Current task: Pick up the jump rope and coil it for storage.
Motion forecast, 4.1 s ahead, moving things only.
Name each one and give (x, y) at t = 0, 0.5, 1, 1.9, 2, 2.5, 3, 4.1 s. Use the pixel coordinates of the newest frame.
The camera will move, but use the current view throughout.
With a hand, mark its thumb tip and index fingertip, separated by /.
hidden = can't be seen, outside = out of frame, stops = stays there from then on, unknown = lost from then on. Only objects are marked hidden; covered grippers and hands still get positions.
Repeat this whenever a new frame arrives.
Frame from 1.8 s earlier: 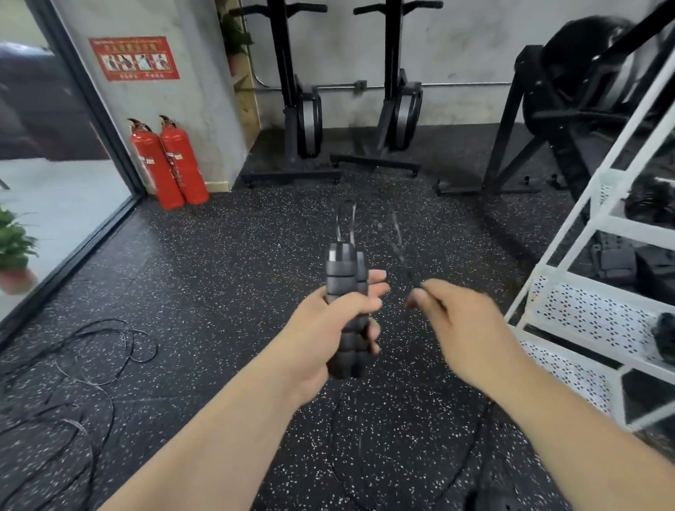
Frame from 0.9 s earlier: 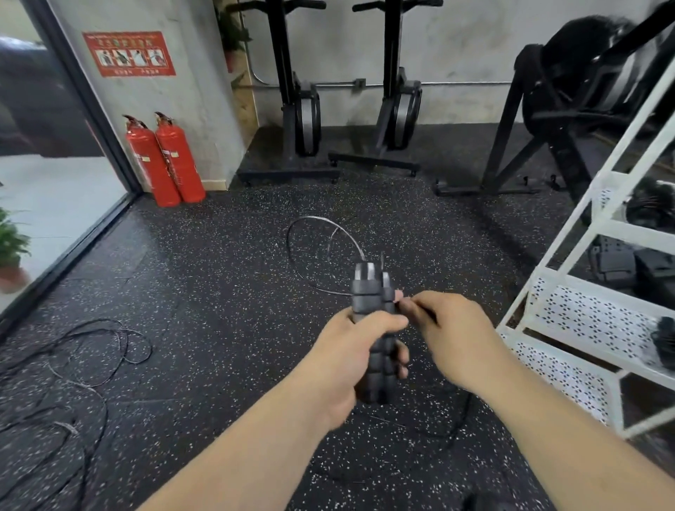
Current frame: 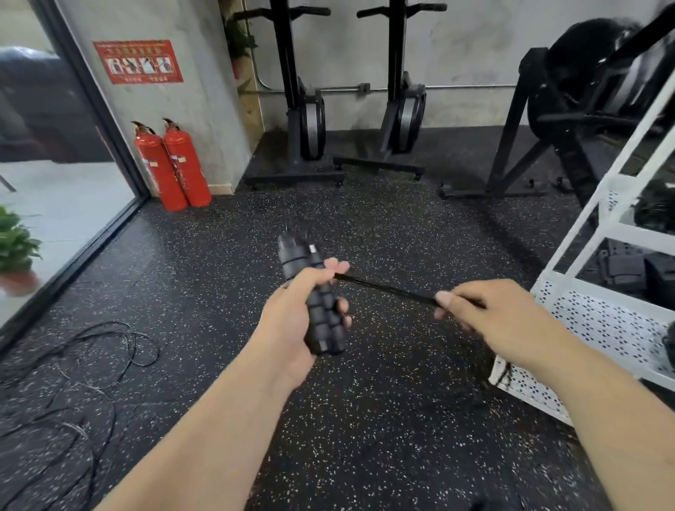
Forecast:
black jump rope with foam handles: (314, 295) (361, 326) (373, 337) (319, 298) (335, 306) (327, 301) (336, 310) (347, 301)
left hand: (343, 278)/(343, 264) (389, 314)/(395, 297) (402, 323)/(403, 303) (348, 285)/(342, 271) (365, 295)/(361, 274) (354, 291)/(356, 268) (364, 299)/(363, 279) (376, 267)/(371, 279)
right hand: (438, 290)/(438, 318) (408, 305)/(417, 336) (398, 306)/(408, 337) (436, 299)/(434, 320) (429, 297)/(429, 320) (435, 301)/(435, 327) (415, 323)/(417, 319) (416, 277)/(402, 272)

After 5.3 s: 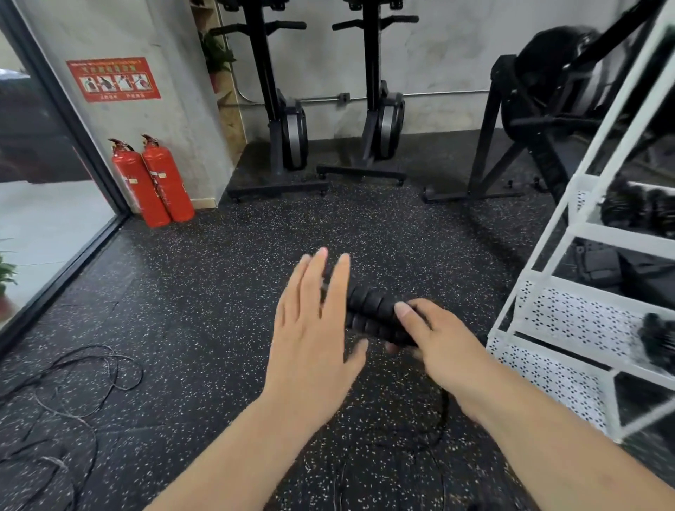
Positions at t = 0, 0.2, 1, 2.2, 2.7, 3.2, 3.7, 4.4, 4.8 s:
black jump rope with foam handles: (374, 314) (381, 336) (397, 361) (336, 336) (327, 331) (374, 396) (376, 353) (378, 402) (383, 383)
left hand: (368, 334)/(335, 253) (371, 362)/(371, 290) (412, 380)/(392, 320) (337, 348)/(325, 319) (338, 345)/(315, 330) (366, 401)/(362, 381) (372, 370)/(363, 327) (369, 399)/(367, 382) (382, 411)/(376, 352)
right hand: (399, 302)/(388, 316) (389, 304)/(377, 338) (413, 308)/(396, 357) (381, 334)/(383, 365) (371, 337)/(371, 375) (376, 361)/(374, 365) (396, 354)/(383, 371) (373, 380)/(394, 373) (385, 334)/(390, 351)

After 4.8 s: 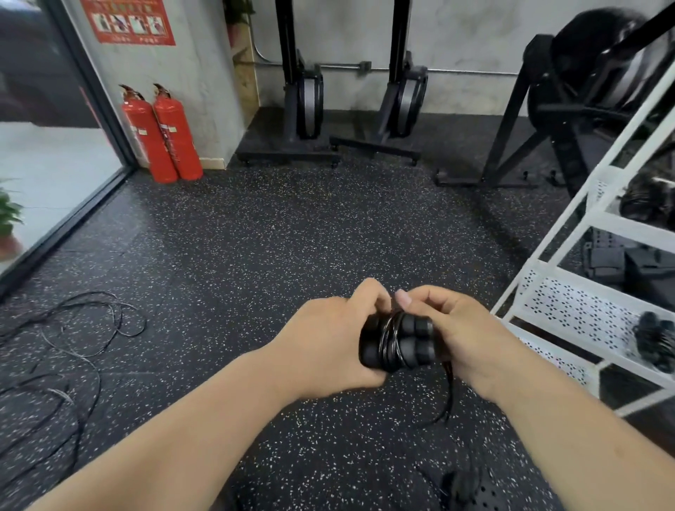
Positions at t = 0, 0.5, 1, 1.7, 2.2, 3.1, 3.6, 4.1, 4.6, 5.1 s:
black jump rope with foam handles: (388, 341) (384, 315) (388, 294) (343, 282) (404, 364) (351, 295) (407, 359) (422, 340) (366, 295) (391, 349)
left hand: (384, 367)/(384, 311) (384, 335)/(370, 293) (385, 327)/(382, 275) (338, 308)/(331, 275) (381, 377)/(394, 340) (349, 318)/(341, 278) (383, 385)/(401, 330) (408, 377)/(409, 313) (367, 325)/(346, 283) (383, 379)/(387, 331)
right hand: (395, 295)/(398, 313) (398, 284)/(385, 308) (448, 255)/(396, 288) (370, 328)/(375, 346) (410, 342)/(420, 332) (379, 347)/(380, 369) (414, 326)/(420, 325) (423, 316)/(426, 338) (388, 343)/(384, 353) (405, 338)/(398, 328)

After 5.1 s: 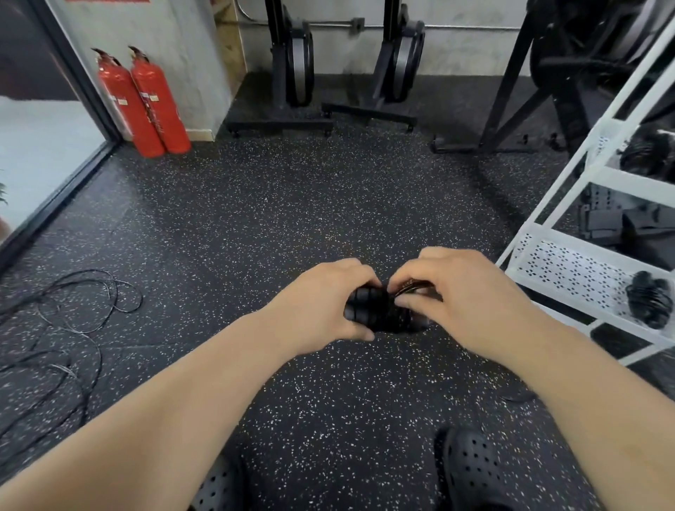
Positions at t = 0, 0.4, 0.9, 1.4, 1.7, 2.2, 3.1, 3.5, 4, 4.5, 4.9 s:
black jump rope with foam handles: (382, 311) (406, 344) (437, 315) (423, 308) (358, 244) (377, 300) (420, 258) (359, 276) (412, 330) (417, 297) (397, 259)
left hand: (374, 340)/(378, 294) (384, 369)/(403, 319) (409, 349)/(419, 288) (395, 340)/(404, 280) (354, 274)/(341, 232) (366, 327)/(380, 278) (392, 282)/(390, 235) (361, 293)/(359, 257) (399, 338)/(418, 292) (387, 306)/(398, 234) (379, 248)/(381, 221)
right hand: (395, 298)/(388, 289) (416, 316)/(412, 303) (437, 282)/(428, 285) (407, 275)/(405, 285) (374, 286)/(360, 319) (405, 259)/(405, 266) (415, 290)/(417, 312) (367, 322)/(378, 334) (416, 295)/(428, 295) (422, 262)/(419, 263) (405, 242)/(410, 237)

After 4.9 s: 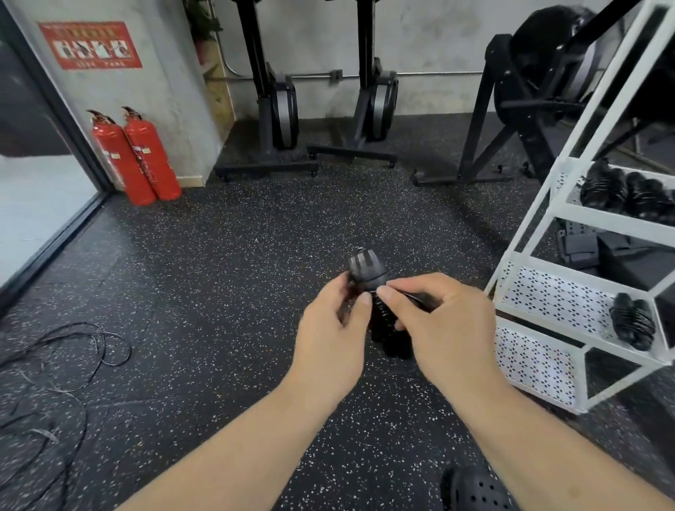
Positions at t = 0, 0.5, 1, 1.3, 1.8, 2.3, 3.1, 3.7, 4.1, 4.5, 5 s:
black jump rope with foam handles: (380, 306) (360, 309) (365, 300) (362, 295) (359, 292) (364, 298) (370, 295) (365, 294) (373, 300) (378, 297) (349, 298)
left hand: (362, 295)/(363, 269) (340, 273)/(371, 270) (357, 273)/(375, 263) (354, 275)/(372, 261) (355, 280)/(364, 260) (357, 280)/(377, 276) (364, 284)/(370, 265) (354, 278)/(370, 263) (363, 285)/(381, 276) (368, 283)/(384, 267) (327, 259)/(359, 271)
right hand: (385, 290)/(389, 286) (363, 292)/(363, 287) (417, 261)/(411, 253) (394, 261)/(383, 244) (382, 277)/(377, 272) (388, 277)/(384, 270) (381, 276)/(382, 267) (379, 278)/(383, 263) (385, 279)/(391, 271) (391, 270)/(397, 255) (387, 268)/(390, 284)

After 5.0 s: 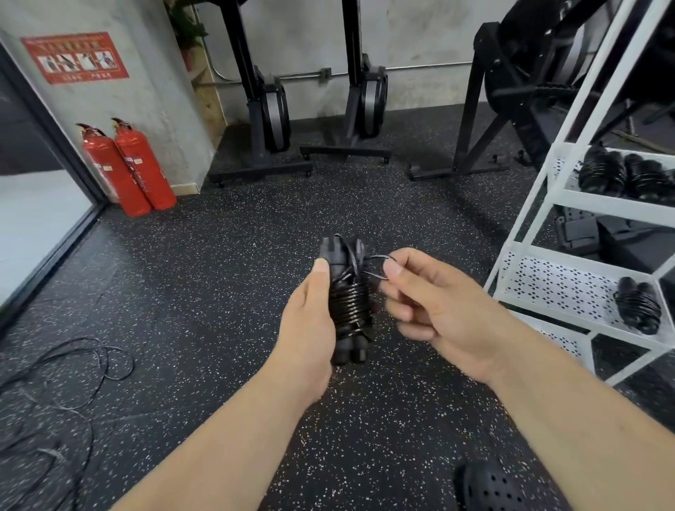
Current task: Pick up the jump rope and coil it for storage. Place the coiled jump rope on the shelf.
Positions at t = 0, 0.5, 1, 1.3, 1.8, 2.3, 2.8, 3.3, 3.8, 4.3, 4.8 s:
black jump rope with foam handles: (348, 300) (337, 298) (418, 284) (481, 305) (626, 308) (662, 327) (621, 298) (611, 282) (609, 287) (611, 296) (611, 296)
left hand: (324, 261)/(357, 272) (315, 257)/(347, 272) (433, 281)/(410, 238) (506, 342)/(460, 257) (639, 350)/(595, 257) (664, 351)/(674, 289) (615, 312)/(611, 276) (611, 288)/(609, 269) (626, 308)/(604, 277) (552, 308)/(532, 263) (336, 330)/(300, 264)
right hand: (386, 267)/(390, 284) (349, 295)/(366, 338) (442, 247)/(407, 262) (513, 250)/(466, 272) (672, 258)/(607, 279) outside/(657, 289) outside/(653, 317) (664, 301)/(643, 315) (661, 297)/(640, 309) (581, 290)/(579, 287) (367, 310)/(370, 288)

